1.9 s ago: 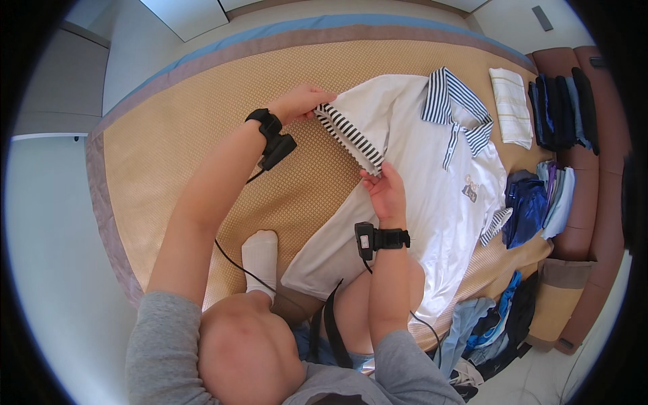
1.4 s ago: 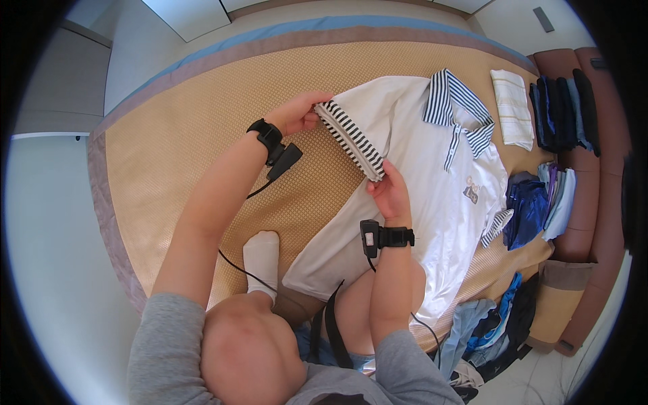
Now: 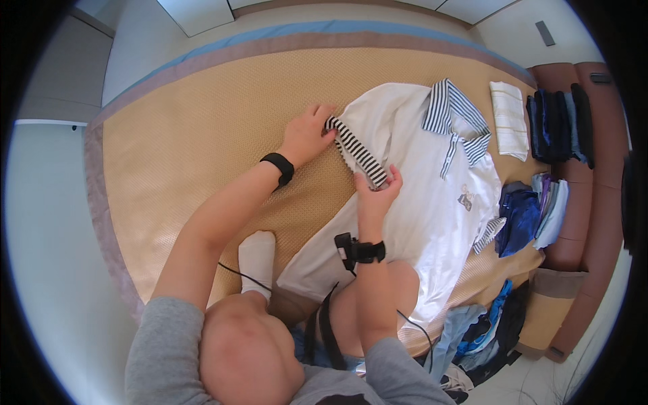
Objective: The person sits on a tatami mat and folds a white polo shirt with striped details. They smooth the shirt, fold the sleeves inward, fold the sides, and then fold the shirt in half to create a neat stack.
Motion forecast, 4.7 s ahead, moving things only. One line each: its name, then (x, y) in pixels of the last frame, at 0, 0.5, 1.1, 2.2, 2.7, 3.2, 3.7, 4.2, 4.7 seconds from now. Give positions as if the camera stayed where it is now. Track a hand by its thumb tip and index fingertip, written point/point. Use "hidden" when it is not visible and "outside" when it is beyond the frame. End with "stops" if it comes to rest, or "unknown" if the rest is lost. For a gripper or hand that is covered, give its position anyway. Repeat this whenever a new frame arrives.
left hand: (331, 131)/(331, 112) (316, 119)/(322, 109) (315, 138)/(333, 122) (358, 152)/(378, 121) (451, 261)/(464, 251) (453, 263)/(468, 253) (451, 260)/(466, 249) (454, 263)/(469, 251) (404, 159)/(419, 139)
right hand: (362, 172)/(388, 167) (362, 183)/(367, 174) (343, 190)/(350, 171) (470, 228)/(467, 220) (493, 215)/(490, 219) (495, 225)/(492, 222) (497, 227)/(501, 222) (488, 233)/(502, 227) (491, 227)/(510, 213)

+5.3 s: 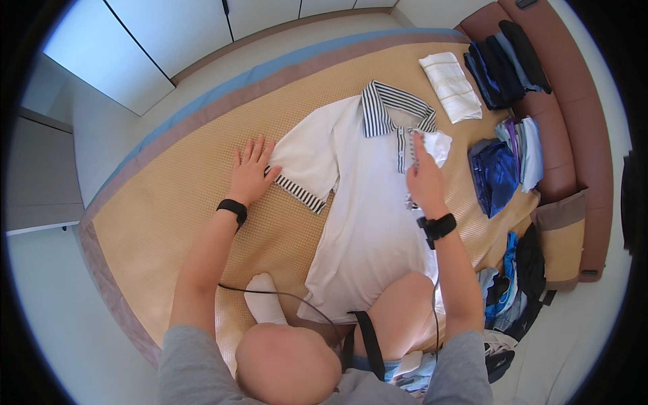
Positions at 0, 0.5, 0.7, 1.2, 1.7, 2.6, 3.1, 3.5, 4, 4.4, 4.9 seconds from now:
white polo shirt with striped collar and cuffs: (373, 202) (374, 193) (372, 195) (365, 192) (359, 191) (359, 191) (360, 194) (359, 193) (354, 189) (359, 192) (353, 192)
left hand: (278, 168)/(271, 142) (279, 170)/(272, 144) (278, 170)/(272, 144) (262, 167)/(260, 158) (260, 164)/(258, 160) (258, 171)/(255, 170) (255, 172)/(254, 171) (253, 172)/(254, 171) (252, 168)/(255, 169) (266, 168)/(262, 168) (261, 164)/(260, 168)
right hand: (415, 169)/(417, 134) (322, 168)/(318, 131) (294, 178)/(290, 141) (281, 185)/(273, 152) (274, 193)/(264, 168) (400, 115)/(394, 111) (379, 104)/(373, 100) (402, 103)/(401, 100) (337, 122)/(334, 122) (341, 132)/(339, 130) (331, 115)/(333, 114)

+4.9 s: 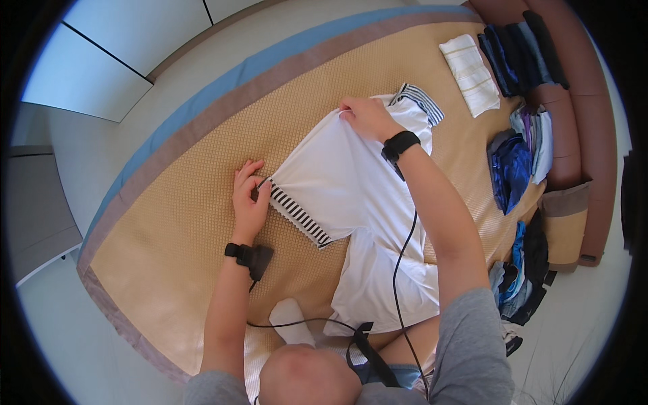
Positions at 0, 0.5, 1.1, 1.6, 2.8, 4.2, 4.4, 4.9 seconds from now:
white polo shirt with striped collar and cuffs: (377, 208) (377, 203) (376, 204) (375, 210) (370, 229) (406, 276) (397, 269) (384, 266)
left hand: (266, 184)/(266, 188) (262, 183)/(262, 187) (261, 184)/(260, 187) (258, 181)/(257, 184) (349, 223)/(358, 205) (415, 337)/(425, 339) (390, 341)/(402, 345) (352, 338)/(363, 337)
right hand: (344, 114)/(345, 112) (335, 110)/(341, 109) (390, 95)/(382, 92) (391, 140)/(392, 122) (442, 268)/(445, 266) (392, 303)/(401, 282) (388, 309)/(399, 294) (387, 328)/(395, 320)

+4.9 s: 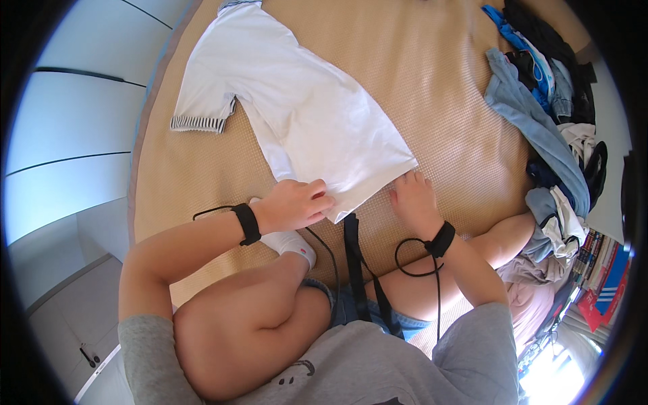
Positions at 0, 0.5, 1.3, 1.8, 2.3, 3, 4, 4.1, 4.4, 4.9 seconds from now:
left hand: (320, 213)/(329, 204) (301, 204)/(304, 201) (310, 220)/(315, 216) (238, 108)/(243, 101) (244, 96)/(248, 91) (230, 91)/(229, 84) (236, 108)/(219, 96) (236, 110)/(219, 99) (222, 112)/(221, 99) (228, 118)/(227, 90)
right hand: (396, 194)/(401, 180) (410, 187)/(412, 172) (398, 191)/(404, 180) (319, 222)/(320, 215) (321, 228)/(323, 219) (308, 221)/(306, 215) (326, 224)/(323, 220) (325, 225)/(322, 220) (324, 225)/(321, 221) (338, 180)/(340, 161)

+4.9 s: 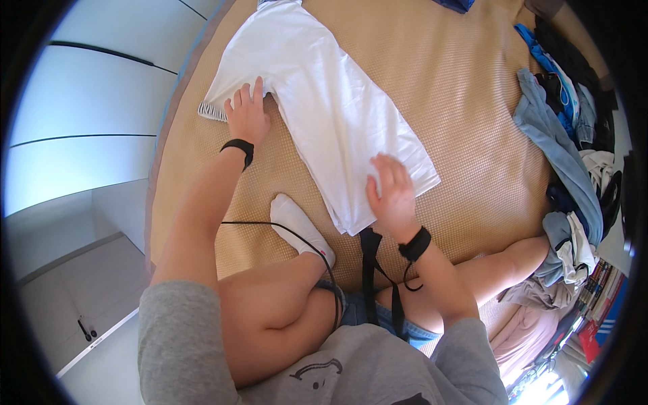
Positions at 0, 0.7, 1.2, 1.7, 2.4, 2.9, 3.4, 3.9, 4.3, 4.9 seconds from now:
white polo shirt with striped collar and cuffs: (326, 109) (332, 109) (332, 109) (333, 109) (315, 97) (318, 101) (322, 112) (321, 101) stops
left hand: (261, 109)/(263, 82) (283, 122)/(299, 97) (279, 118)/(298, 100) (303, 77)/(298, 55) (301, 91)/(294, 64) (298, 90)/(291, 63) (281, 83)/(274, 64) (206, 117)/(210, 128) (210, 108)/(212, 116) (199, 91)/(200, 92)
right hand: (367, 183)/(371, 165) (389, 170)/(396, 146) (308, 150)/(302, 125) (347, 185)/(343, 174) (375, 107)/(364, 116) (380, 178)/(398, 188) (326, 227)/(329, 222) (329, 229)/(335, 228) (332, 241)/(336, 241) (309, 197)/(315, 202)

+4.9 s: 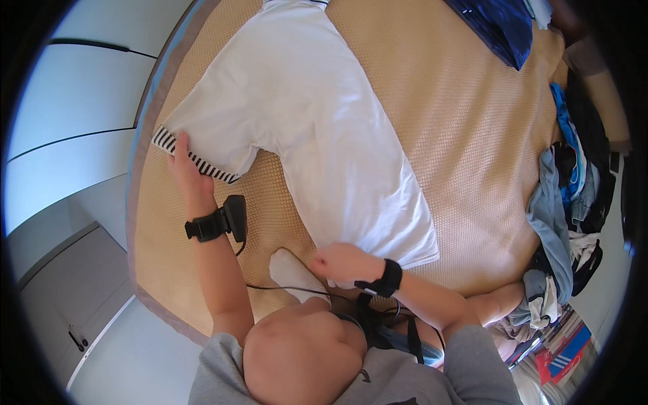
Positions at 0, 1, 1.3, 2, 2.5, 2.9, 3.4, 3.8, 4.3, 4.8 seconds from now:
white polo shirt with striped collar and cuffs: (329, 142) (330, 123) (332, 118) (330, 125) (329, 128) (333, 128) stops
left hand: (184, 131)/(183, 125) (307, 163)/(300, 118) (288, 152)/(291, 124) (276, 150)/(282, 130) (316, 175)/(295, 161) (321, 176)/(310, 178) (308, 177)/(301, 159) (307, 191)/(305, 163) (283, 125)/(267, 94) (287, 16)/(275, 21)
right hand: (318, 264)/(322, 264) (377, 139)/(364, 147) (358, 127)/(362, 132) (344, 151)/(352, 142) (368, 120)/(372, 103) (374, 110)/(384, 111) (378, 114)/(388, 116) (349, 131)/(342, 98) (344, 141)/(339, 107) (339, 140)/(335, 106)

